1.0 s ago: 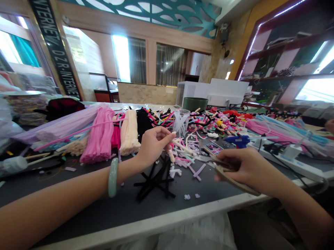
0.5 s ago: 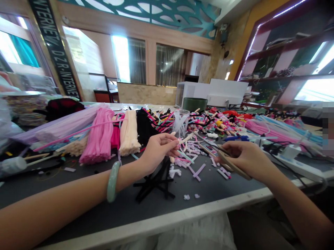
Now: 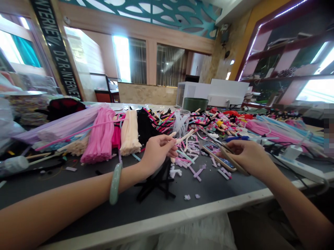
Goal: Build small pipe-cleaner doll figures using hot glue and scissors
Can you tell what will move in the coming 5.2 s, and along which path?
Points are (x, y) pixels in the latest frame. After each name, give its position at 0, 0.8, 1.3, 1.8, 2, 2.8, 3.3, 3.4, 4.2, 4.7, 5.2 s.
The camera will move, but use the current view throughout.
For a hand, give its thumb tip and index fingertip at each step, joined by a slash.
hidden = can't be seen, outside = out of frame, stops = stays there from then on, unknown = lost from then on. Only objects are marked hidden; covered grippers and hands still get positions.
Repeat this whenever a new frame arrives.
beige-handled scissors: (225, 153) (210, 164) (209, 166) (209, 168) (208, 168) (213, 164) (206, 163) (206, 163) (217, 165) stops
pink and cream pipe-cleaner doll: (177, 142) (179, 144) (176, 143) (172, 146) (172, 146) (170, 144) stops
short cream pipe-cleaner piece: hidden hidden hidden hidden hidden hidden (178, 182) (179, 181) (190, 177) (189, 180) (192, 178)
left hand: (178, 140)/(177, 143) (182, 145)/(179, 143) (183, 153)/(180, 139) (183, 157)/(189, 146) (182, 157)/(188, 149) (183, 154)/(187, 143) (184, 182)/(191, 164) (187, 179)/(190, 162) (198, 169)/(190, 166) (198, 175)/(187, 172) (200, 176)/(196, 172)
right hand: (217, 154)/(224, 154) (200, 172)/(207, 165) (200, 172)/(206, 170) (201, 174)/(203, 172) (200, 174)/(202, 171) (204, 167)/(216, 169) (206, 164)/(210, 166) (205, 164)/(208, 165) (187, 189)/(190, 168) (187, 190)/(189, 169) (188, 187)/(192, 166)

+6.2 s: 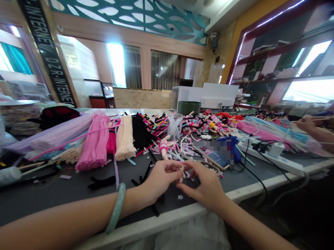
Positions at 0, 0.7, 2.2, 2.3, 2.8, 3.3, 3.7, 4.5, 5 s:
left hand: (188, 174)/(187, 169) (186, 174)/(186, 166) (187, 172)/(184, 169) (188, 171)/(184, 170) (190, 171)/(184, 170) (189, 173)/(184, 172) (190, 173)/(184, 172) (187, 168)/(183, 169) (184, 168)/(181, 168)
right hand: (180, 183)/(183, 164) (182, 181)/(182, 164) (184, 176)/(184, 165) (184, 176)/(185, 165) (184, 178)/(185, 165) (183, 179)/(184, 165) (184, 179)/(184, 165) (184, 177)/(182, 163) (186, 175)/(181, 172)

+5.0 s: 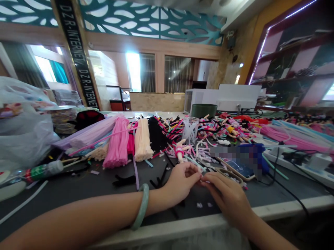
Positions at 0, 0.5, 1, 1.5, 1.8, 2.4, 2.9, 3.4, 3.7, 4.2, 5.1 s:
right hand: (207, 184)/(202, 180) (207, 184)/(202, 180) (208, 184)/(201, 180) (213, 184)/(203, 180) (215, 184)/(203, 181) (213, 184)/(205, 179) (212, 183)/(205, 179) (212, 184)/(206, 178) (212, 184)/(205, 179) (212, 186)/(205, 181) (209, 187)/(201, 186)

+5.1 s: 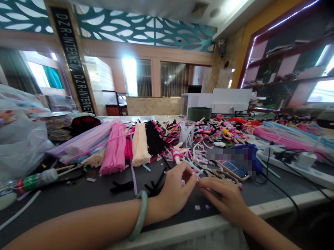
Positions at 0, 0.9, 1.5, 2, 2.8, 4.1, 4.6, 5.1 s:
short cream pipe-cleaner piece: (197, 177) (199, 179) (202, 174) (201, 172) (188, 162) stops
blue hot glue gun: (250, 153) (250, 153) (250, 153) (250, 153) (249, 152) (220, 160) stops
left hand: (196, 175)/(194, 178) (197, 176)/(195, 179) (199, 175)/(199, 178) (198, 174)/(199, 180) (189, 164)/(187, 169) (183, 162)/(180, 169) stops
right hand: (205, 188)/(197, 187) (205, 186)/(201, 187) (214, 176)/(209, 176) (214, 174)/(213, 177) (248, 157)/(253, 158) (228, 171)/(223, 164) (229, 173)/(224, 164) (227, 173)/(224, 166)

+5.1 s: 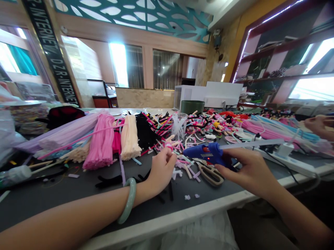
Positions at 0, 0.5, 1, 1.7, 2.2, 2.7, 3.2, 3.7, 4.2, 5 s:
short cream pipe-cleaner piece: (177, 154) (177, 155) (177, 155) (176, 153) (177, 154) (178, 155) (183, 160) (194, 172) (195, 173) (195, 175)
blue hot glue gun: (211, 153) (210, 153) (210, 153) (236, 140) (238, 144) stops
left hand: (174, 156)/(171, 162) (174, 156)/(172, 162) (173, 155)/(172, 161) (174, 155)/(172, 162) (176, 156)/(173, 163) (178, 157)/(174, 163) (183, 159)/(180, 165) (188, 170)/(189, 173) (186, 172)/(190, 174) (187, 177)/(195, 178)
right hand: (217, 164)/(215, 157) (218, 165)/(215, 159) (218, 165)/(217, 159) (239, 149)/(240, 144) (239, 148)/(242, 150) (241, 151)/(255, 159) (209, 162)/(208, 165) (200, 180)/(195, 176) (200, 181)/(197, 177) (199, 184)/(198, 180)

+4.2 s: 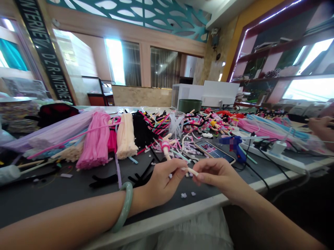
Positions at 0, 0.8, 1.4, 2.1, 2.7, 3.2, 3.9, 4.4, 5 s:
short cream pipe-cleaner piece: (192, 171) (191, 173) (191, 175) (192, 177) (192, 175) (190, 172) (193, 172) (195, 173) (198, 174)
left hand: (183, 170)/(186, 172) (183, 175)/(191, 176) (183, 179)/(195, 181) (187, 183)/(193, 183) (185, 181)/(194, 180) (187, 183)/(188, 180) (184, 174)/(184, 184) unknown

